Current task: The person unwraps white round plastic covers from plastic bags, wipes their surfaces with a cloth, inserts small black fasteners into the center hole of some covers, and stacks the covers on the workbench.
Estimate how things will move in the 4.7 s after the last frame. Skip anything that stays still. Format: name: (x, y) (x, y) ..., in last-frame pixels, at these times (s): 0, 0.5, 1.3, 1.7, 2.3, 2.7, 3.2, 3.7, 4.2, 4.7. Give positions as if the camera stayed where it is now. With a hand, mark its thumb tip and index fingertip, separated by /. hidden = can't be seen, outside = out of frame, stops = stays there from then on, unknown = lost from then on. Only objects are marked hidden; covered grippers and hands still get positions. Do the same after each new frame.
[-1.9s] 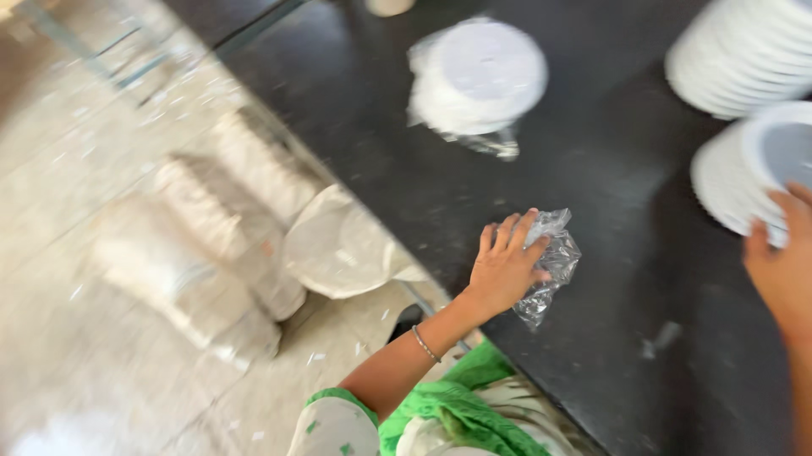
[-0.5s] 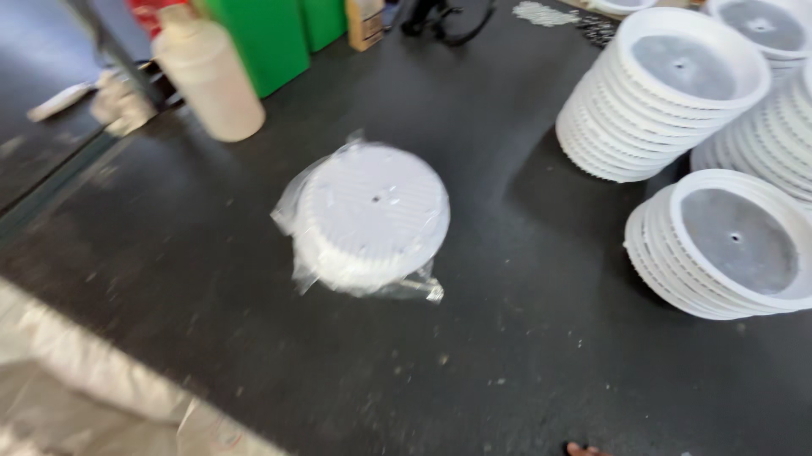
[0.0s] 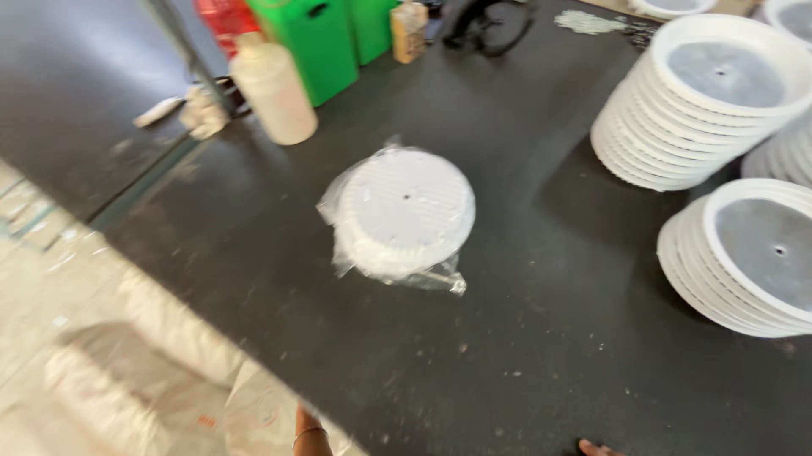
white round plastic cover: (407, 200) (407, 200) (530, 302) (607, 420) outside (569, 442) outside outside (620, 432) (582, 393)
clear plastic wrapping bag: (401, 208) (401, 208) (525, 305) (608, 430) outside (589, 446) outside outside (648, 446) (605, 406)
left hand: (318, 377)/(298, 377) (236, 246)/(235, 236) (487, 296)/(454, 259) (556, 435)/(540, 396) outside (531, 422)/(534, 419) outside/(631, 454) (717, 444)/(708, 437) (744, 441)/(745, 418) (542, 335)/(529, 339)
right hand: (563, 449)/(559, 437) outside/(564, 435) outside/(620, 404) outside/(716, 423) outside outside outside outside outside (680, 445)/(662, 436)

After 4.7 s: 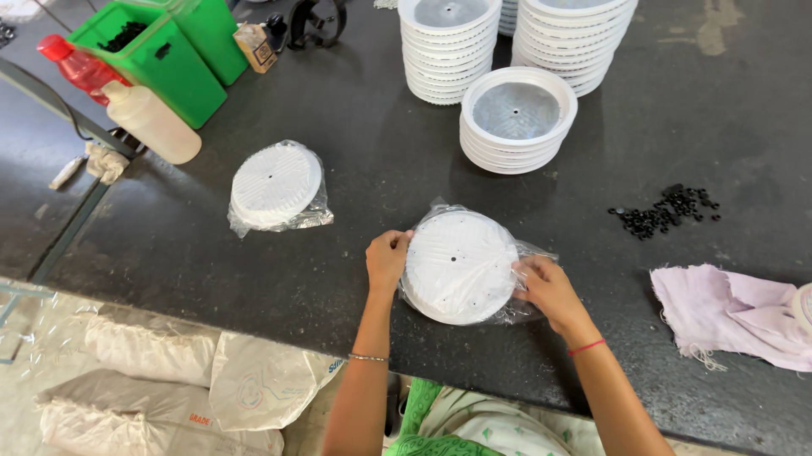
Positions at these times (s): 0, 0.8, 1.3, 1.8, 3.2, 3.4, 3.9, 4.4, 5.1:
white round plastic cover: (458, 265) (541, 240) hidden hidden (521, 258) stops
clear plastic wrapping bag: (477, 267) (395, 279) (180, 399) (260, 355) hidden hidden hidden hidden hidden
small black fastener: hidden hidden hidden hidden hidden (616, 214) (535, 240) (526, 247) hidden
left hand: (410, 231)/(406, 239) (364, 302)/(355, 278) (183, 395)/(167, 392) (269, 348)/(269, 341) (478, 217)/(482, 210) stops
right hand: (518, 267)/(512, 269) (599, 259)/(597, 262) unknown

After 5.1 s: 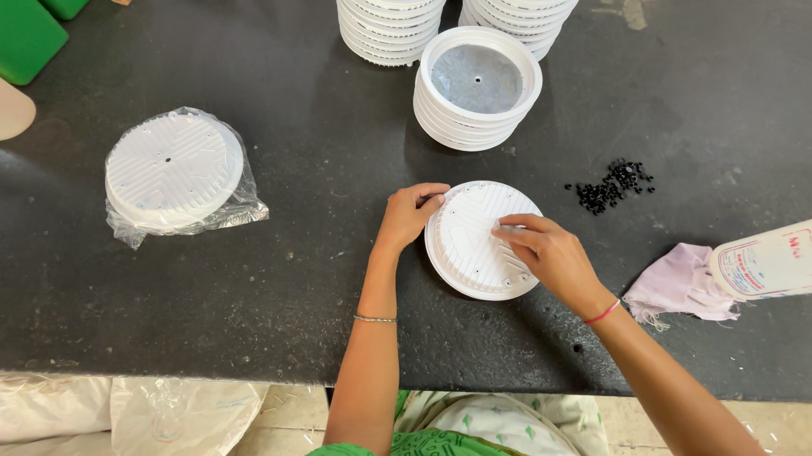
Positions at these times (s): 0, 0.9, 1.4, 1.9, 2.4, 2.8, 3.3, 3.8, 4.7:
white round plastic cover: (487, 237) (509, 249) (537, 258) (529, 240) (512, 251) (507, 252) (497, 251) (484, 249) (486, 252)
small black fastener: hidden (512, 242) (540, 255) (521, 238) (505, 248) (500, 250) (489, 250) (478, 248) (480, 251)
left hand: (442, 198)/(444, 186) (419, 207)/(445, 204) (494, 231)/(476, 217) (414, 200)/(461, 172) (398, 214)/(446, 190) (397, 215)/(446, 195) (379, 216)/(430, 190) (356, 220)/(420, 191) (361, 222)/(428, 193)
right hand: (511, 245)/(495, 232) (590, 258)/(578, 241) (618, 258)/(578, 251) (662, 229)/(590, 194) (645, 238)/(567, 205) (636, 237)/(558, 207) (634, 231)/(552, 198) (615, 221)/(536, 193) (611, 220)/(535, 195)

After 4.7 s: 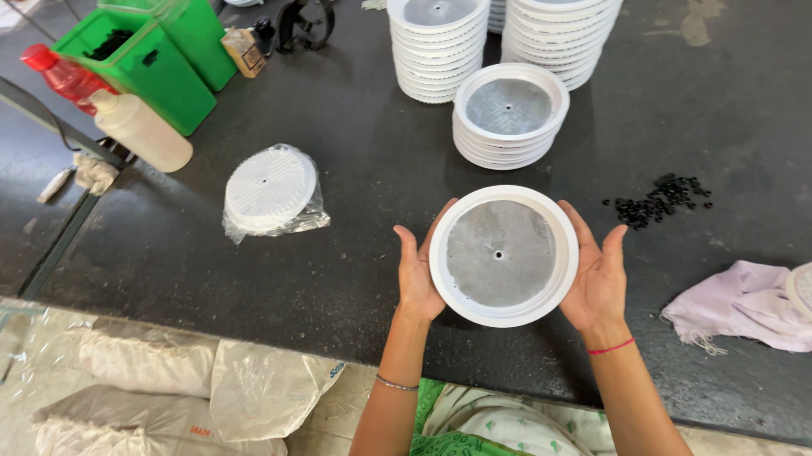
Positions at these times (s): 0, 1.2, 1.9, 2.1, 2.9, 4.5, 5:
white round plastic cover: (502, 255) (486, 235) (527, 257) stops
small black fastener: (499, 255) (480, 235) (527, 259) stops
pale pink cloth: (738, 308) (738, 308) (738, 308) (736, 290) (793, 331) hidden hidden
left hand: (393, 226)/(455, 205) (402, 223)/(432, 207) (471, 280)/(454, 254) (497, 293)/(483, 262) (756, 292)/(740, 297) (476, 262)/(480, 249) (432, 248)/(432, 238)
right hand: (626, 226)/(558, 206) (550, 258)/(531, 243) (685, 322)/(726, 301) (695, 310)/(709, 305) outside/(811, 343) unknown

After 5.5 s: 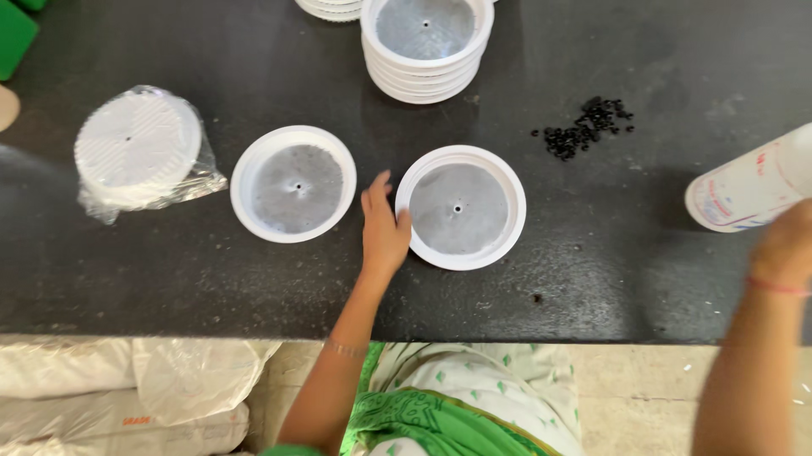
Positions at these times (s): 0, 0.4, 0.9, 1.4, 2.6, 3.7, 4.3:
pale pink cloth: hidden (517, 154) (512, 247) (504, 249) (514, 206) (637, 266) (681, 248)
white bottle with red-printed label: (760, 181) (782, 178) (782, 178) (782, 178) (782, 178) (782, 178) (809, 178)
left hand: (407, 209)/(388, 172) (468, 214)/(463, 191) (464, 220)/(469, 199) (462, 224)/(469, 198) (464, 211)/(460, 180) (613, 273)/(622, 238) (660, 266)/(682, 229)
right hand: (797, 160)/(804, 146) (536, 160)/(528, 147) (542, 268)/(511, 252) (526, 270)/(501, 251) (532, 233)/(510, 219) (781, 196)/outside outside

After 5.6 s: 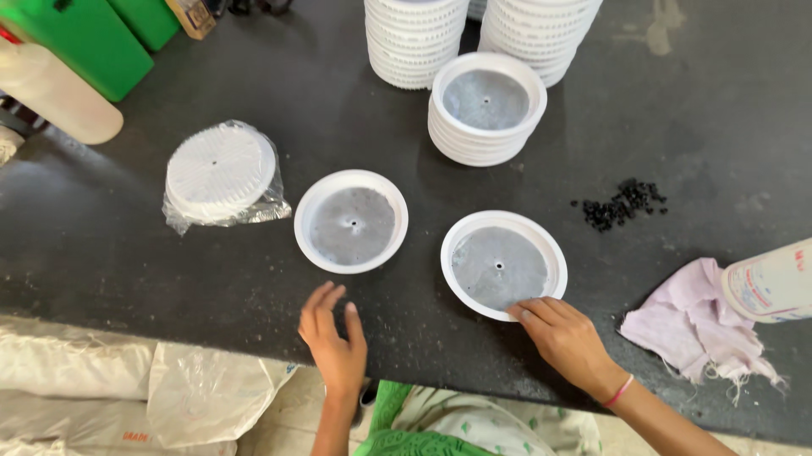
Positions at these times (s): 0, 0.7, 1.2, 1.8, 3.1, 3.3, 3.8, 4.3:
white round plastic cover: (502, 265) (495, 80) (492, 89) stops
white round plastic cover: (351, 222) (351, 222) (351, 222) (354, 220) (493, 278) stops
small black fastener: (499, 266) (493, 83) (489, 92) stops
pile of small black fasteners: (622, 204) (622, 204) (622, 204) (622, 204) (622, 204) (611, 208) (612, 211) (592, 214)
left hand: (350, 308)/(340, 291) (359, 311)/(353, 297) (361, 310)/(357, 296) (354, 312)/(342, 293) (455, 232)/(469, 229) stops
right hand: (526, 325)/(513, 309) (494, 124)/(492, 116) (493, 132)/(493, 122) (388, 269)/(374, 258) (575, 234)/(571, 226) (629, 185)/(651, 174) (564, 208)/(584, 179) (592, 243)/(598, 219)

